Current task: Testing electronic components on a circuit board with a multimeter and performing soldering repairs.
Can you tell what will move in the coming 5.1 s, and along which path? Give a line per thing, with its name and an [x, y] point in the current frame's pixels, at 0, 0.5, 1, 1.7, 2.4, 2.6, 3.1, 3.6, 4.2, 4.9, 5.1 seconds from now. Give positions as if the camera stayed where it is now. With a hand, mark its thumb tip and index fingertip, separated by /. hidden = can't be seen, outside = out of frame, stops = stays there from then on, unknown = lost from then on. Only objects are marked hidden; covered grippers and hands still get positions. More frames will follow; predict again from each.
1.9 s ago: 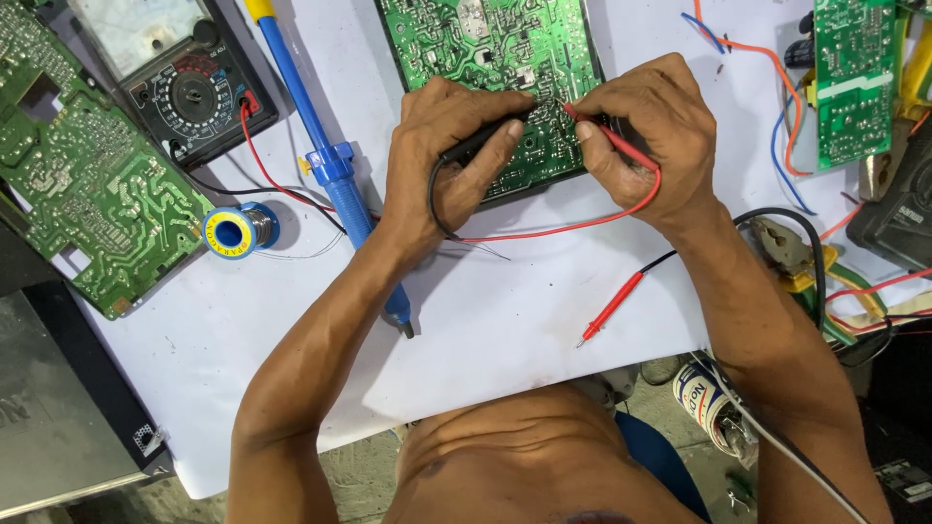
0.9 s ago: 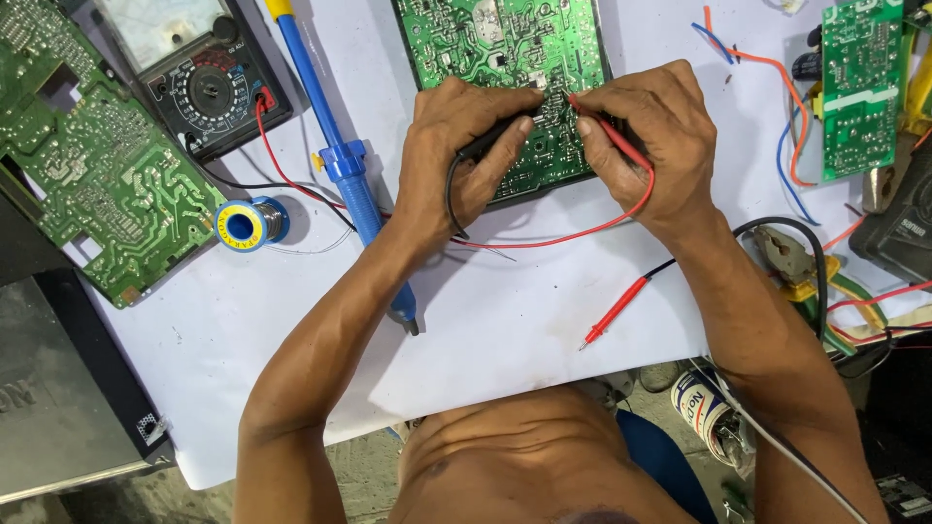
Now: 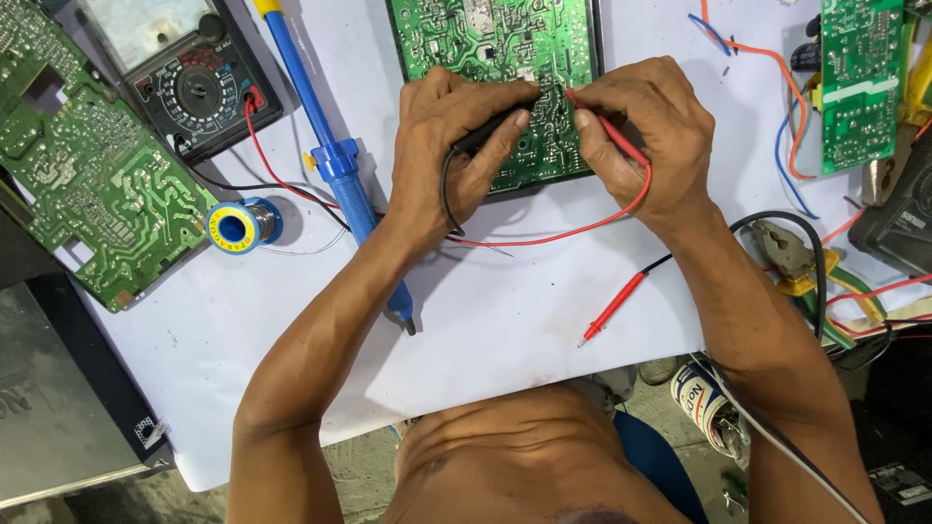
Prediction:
black multimeter probe: [485, 130] [484, 130] [483, 137] [480, 140] [479, 142] [479, 142] [482, 140] [481, 141] [484, 147] [481, 148] [477, 147]
red multimeter probe: [609, 128] [604, 129] [616, 136] [617, 139] [618, 143] [621, 145] [621, 142] [621, 142] [627, 148] [617, 158] [625, 154]
left hand: [527, 117]/[537, 90] [527, 117]/[537, 90] [531, 124]/[541, 100] [526, 131]/[537, 105] [525, 134]/[537, 109] [527, 135]/[537, 110] [527, 132]/[540, 108] [527, 133]/[540, 111] [532, 138]/[544, 117] stops
right hand: [580, 104]/[579, 95] [579, 112]/[585, 97] [582, 117]/[591, 106] [583, 119]/[588, 112] [584, 125]/[588, 115] [587, 129]/[593, 121] [585, 124]/[591, 116] [586, 124]/[589, 115] [592, 130]/[596, 123] [584, 145]/[592, 127] [586, 137]/[592, 126]

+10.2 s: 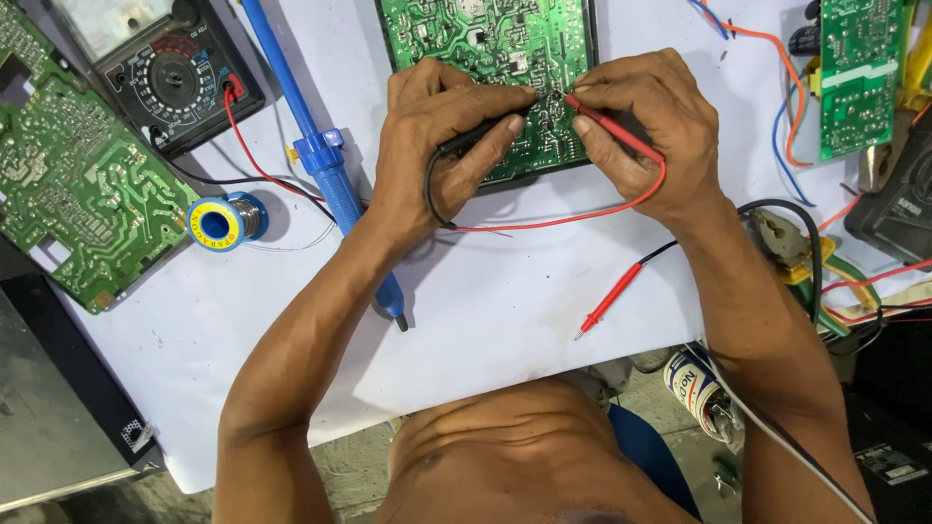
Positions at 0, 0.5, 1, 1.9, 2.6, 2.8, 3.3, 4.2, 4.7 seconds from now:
black multimeter probe: [473, 134] [475, 132] [475, 130] [474, 123] [468, 113] [473, 101] [469, 101] [471, 105] [473, 107]
red multimeter probe: [613, 128] [614, 127] [613, 123] [611, 112] [620, 91] [610, 71] [611, 88] [611, 86] [603, 88]
left hand: [521, 121]/[532, 95] [522, 122]/[531, 93] [522, 118]/[532, 89] [520, 108]/[529, 75] [512, 97]/[521, 66] [514, 83]/[521, 59] stops
right hand: [574, 112]/[584, 98] [574, 111]/[582, 94] [574, 105]/[582, 89] [570, 93]/[579, 76] [581, 70]/[585, 52] [573, 50]/[576, 34] [574, 68]/[576, 59] [575, 64]/[583, 49] [564, 71]/[572, 54]

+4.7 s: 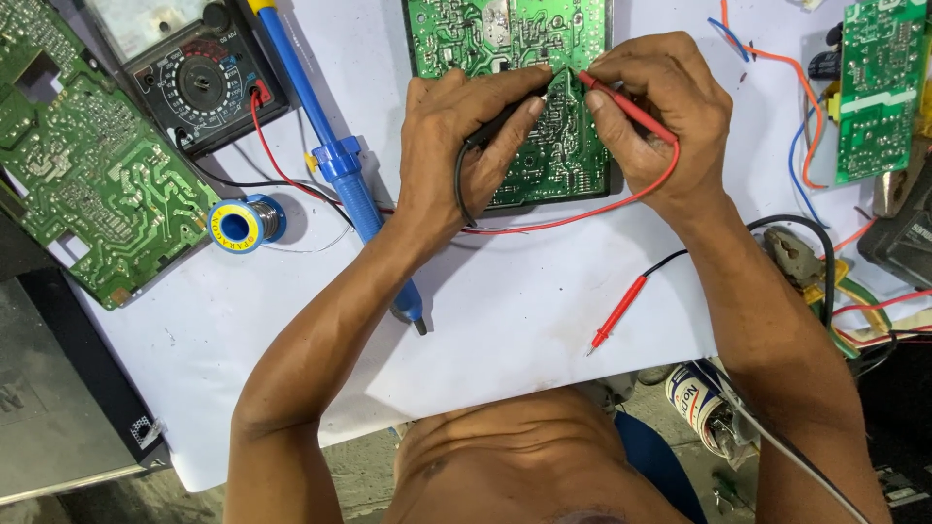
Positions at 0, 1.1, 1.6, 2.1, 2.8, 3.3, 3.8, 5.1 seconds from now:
black multimeter probe: [498, 121] [479, 134] [480, 136] [474, 138] [478, 144] stops
red multimeter probe: [628, 106] [621, 126] [621, 129] [627, 131] [630, 139] stops
left hand: [540, 104]/[549, 77] [521, 116]/[535, 104] [521, 120]/[538, 110] [520, 121]/[537, 114] [519, 133]/[535, 130] stops
right hand: [590, 89]/[598, 72] [579, 109]/[583, 92] [579, 116]/[581, 98] [583, 117]/[585, 99] [584, 127]/[586, 113] stops

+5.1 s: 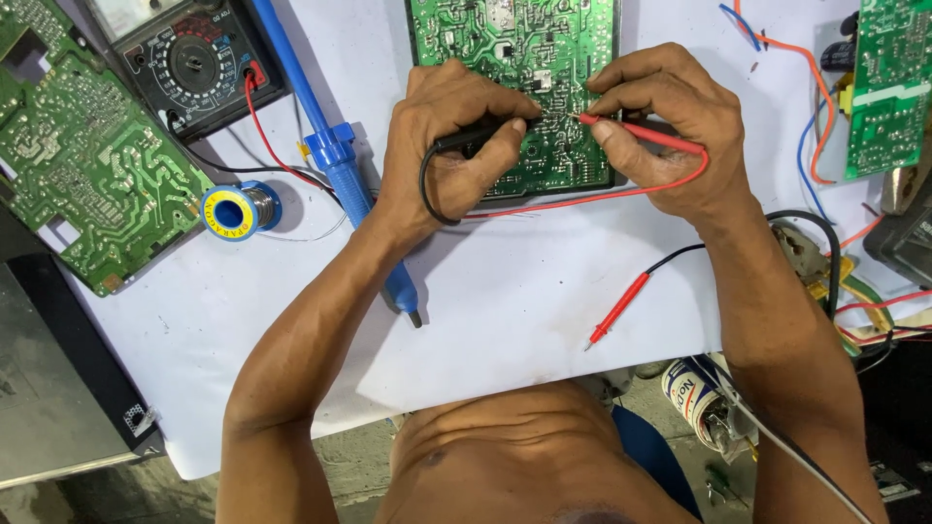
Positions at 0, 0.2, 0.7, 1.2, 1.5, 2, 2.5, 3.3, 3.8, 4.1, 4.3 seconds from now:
red multimeter probe: [639, 132] [638, 134] [626, 130] [627, 137] [631, 138] [631, 136] [634, 135] [629, 134] [619, 143] [618, 151] [614, 155]
left hand: [517, 126]/[536, 119] [512, 126]/[533, 121] [515, 128]/[532, 125] [514, 133]/[529, 128] [518, 136]/[532, 134] [513, 139]/[528, 136] stops
right hand: [592, 120]/[593, 109] [592, 125]/[592, 113] [583, 126]/[583, 101] [582, 132]/[582, 108] [586, 130]/[586, 109] [587, 130]/[585, 113] [590, 133]/[585, 115] [589, 126]/[580, 108] [571, 140]/[568, 121] stops

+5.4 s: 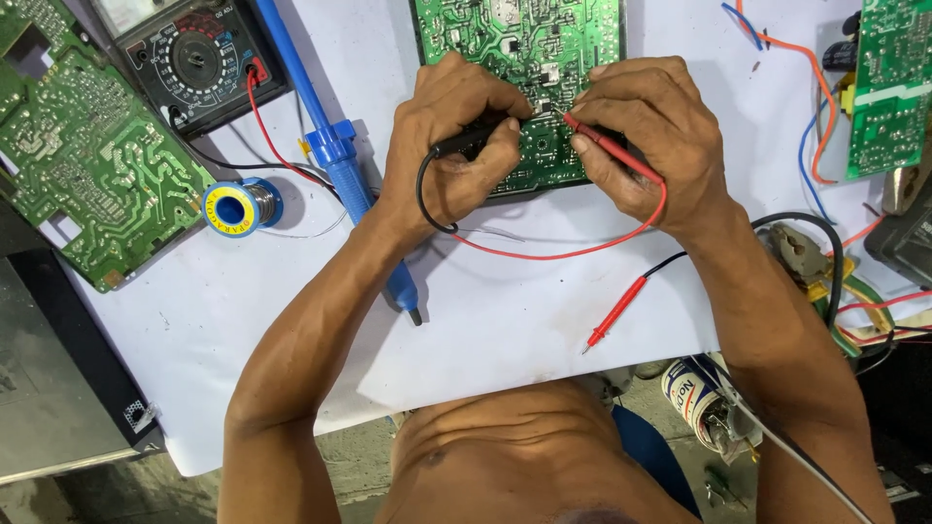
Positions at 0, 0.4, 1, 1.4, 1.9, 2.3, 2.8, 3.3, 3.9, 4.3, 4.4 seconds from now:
black multimeter probe: [469, 135] [468, 135] [467, 130] [470, 135] [464, 134] [464, 135] [468, 117] [457, 118] stops
red multimeter probe: [613, 148] [607, 143] [603, 138] [599, 138] [602, 140] [602, 139] [613, 127] [611, 101] [606, 106] [597, 99] [599, 99]
left hand: [503, 128]/[522, 123] [504, 123]/[523, 120] [506, 116]/[524, 110] [500, 122]/[517, 118] [494, 120]/[509, 116] [490, 122]/[508, 117] [506, 102]/[524, 95] [501, 105]/[516, 99] [497, 98]/[511, 90] stops
right hand: [571, 127]/[577, 113] [569, 124]/[576, 109] [568, 117]/[572, 97] [564, 117]/[570, 98] [563, 119]/[569, 97] [562, 120]/[569, 99] [570, 113]/[575, 95] [563, 81]/[567, 75] [556, 90]/[563, 73] [549, 88]/[549, 71] [550, 84]/[551, 72]

